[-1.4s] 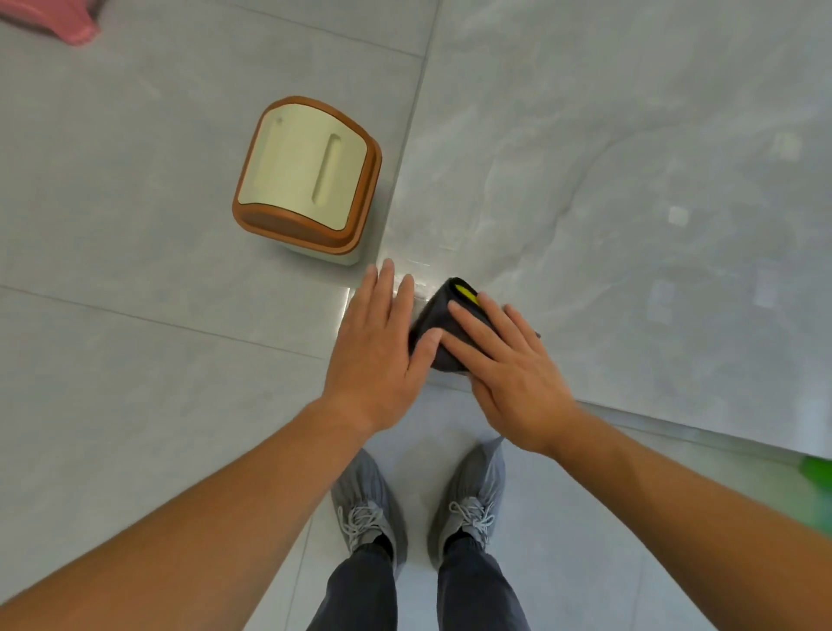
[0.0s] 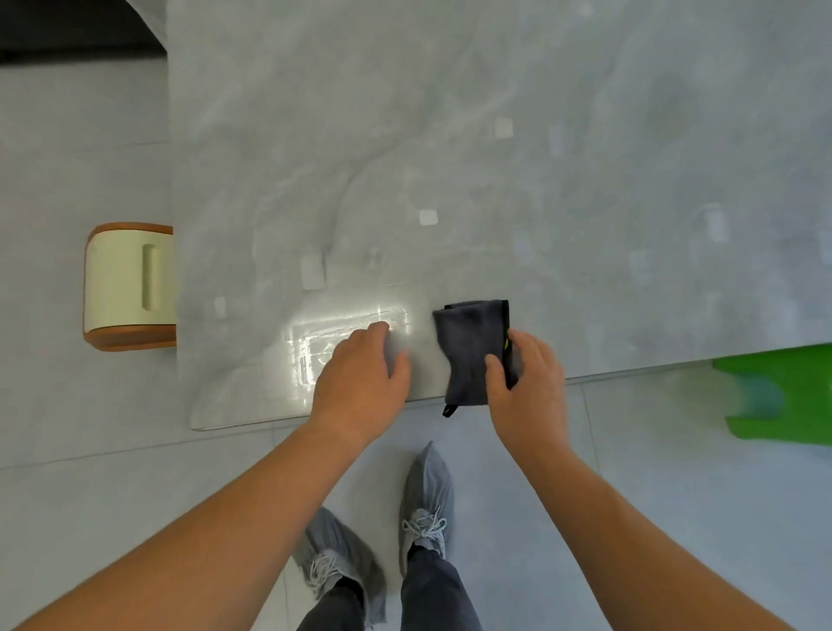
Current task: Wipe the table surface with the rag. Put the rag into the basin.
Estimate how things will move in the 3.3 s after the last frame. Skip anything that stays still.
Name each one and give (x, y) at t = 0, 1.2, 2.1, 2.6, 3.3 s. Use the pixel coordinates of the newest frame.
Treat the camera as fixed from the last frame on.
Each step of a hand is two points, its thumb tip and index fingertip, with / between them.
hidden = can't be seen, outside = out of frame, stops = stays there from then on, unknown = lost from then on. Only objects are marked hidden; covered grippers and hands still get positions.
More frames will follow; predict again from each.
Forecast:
dark gray rag: (473, 351) (816, 414) outside outside outside
left hand: (401, 350)/(390, 342) (831, 392)/(808, 370) outside outside outside
right hand: (492, 356)/(508, 330) outside outside outside outside

